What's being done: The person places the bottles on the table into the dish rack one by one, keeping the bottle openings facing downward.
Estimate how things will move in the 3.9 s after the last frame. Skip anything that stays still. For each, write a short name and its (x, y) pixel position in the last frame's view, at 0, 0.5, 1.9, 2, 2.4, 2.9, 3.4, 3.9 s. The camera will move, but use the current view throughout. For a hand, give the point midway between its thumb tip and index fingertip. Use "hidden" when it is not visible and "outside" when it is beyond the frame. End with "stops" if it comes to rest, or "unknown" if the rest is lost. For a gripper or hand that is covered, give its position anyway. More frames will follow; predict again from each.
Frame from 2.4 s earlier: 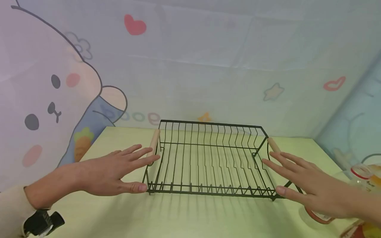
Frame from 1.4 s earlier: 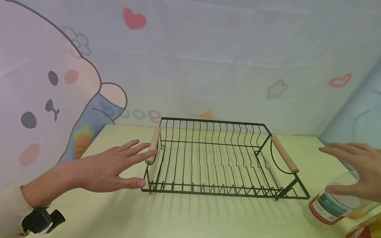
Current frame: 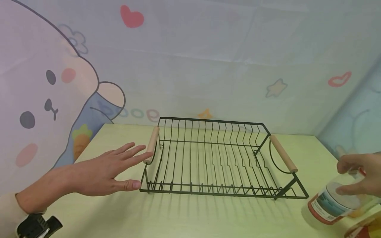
clear water bottle with red, white and blue label: (338, 196) (338, 196) (334, 194) (334, 194) (333, 193) (338, 187) (378, 169) (336, 138)
right hand: (327, 177) (325, 169) (313, 188) (312, 190) (304, 194) (303, 192) (331, 174) (309, 154)

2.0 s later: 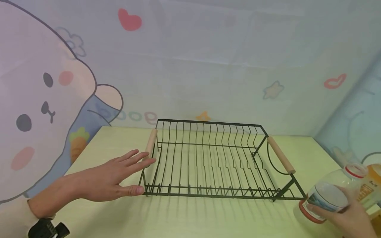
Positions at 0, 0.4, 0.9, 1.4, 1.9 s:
clear water bottle with red, white and blue label: (330, 194) (330, 193) (335, 188) (373, 169) (333, 139)
right hand: (309, 191) (301, 195) (301, 193) (327, 175) (306, 156)

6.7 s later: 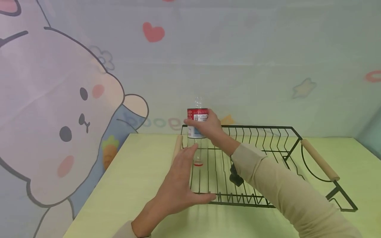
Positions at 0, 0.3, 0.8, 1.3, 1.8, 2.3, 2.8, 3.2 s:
right hand: (191, 117) (192, 119) (193, 121) (193, 123) (196, 124) (202, 118) (208, 115) (214, 109)

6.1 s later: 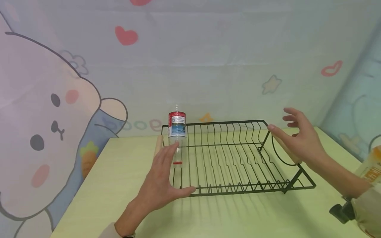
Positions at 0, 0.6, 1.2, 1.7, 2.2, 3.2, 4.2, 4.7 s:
iced tea bottle with red and yellow label: hidden outside outside outside outside outside (339, 160) (290, 141)
right hand: (272, 117) (310, 122) unknown

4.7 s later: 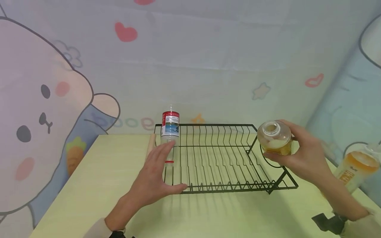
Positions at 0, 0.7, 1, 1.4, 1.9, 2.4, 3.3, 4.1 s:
iced tea bottle with red and yellow label: (276, 139) (245, 142) (240, 145) (235, 149) (232, 136) (234, 133) (234, 138) (212, 134)
left hand: (180, 161) (208, 148) (228, 145) (233, 148) (224, 142) (224, 145) (227, 152) (182, 160)
right hand: (263, 138) (236, 141) (234, 142) (229, 143) (238, 137) (249, 126) (237, 118) (212, 119)

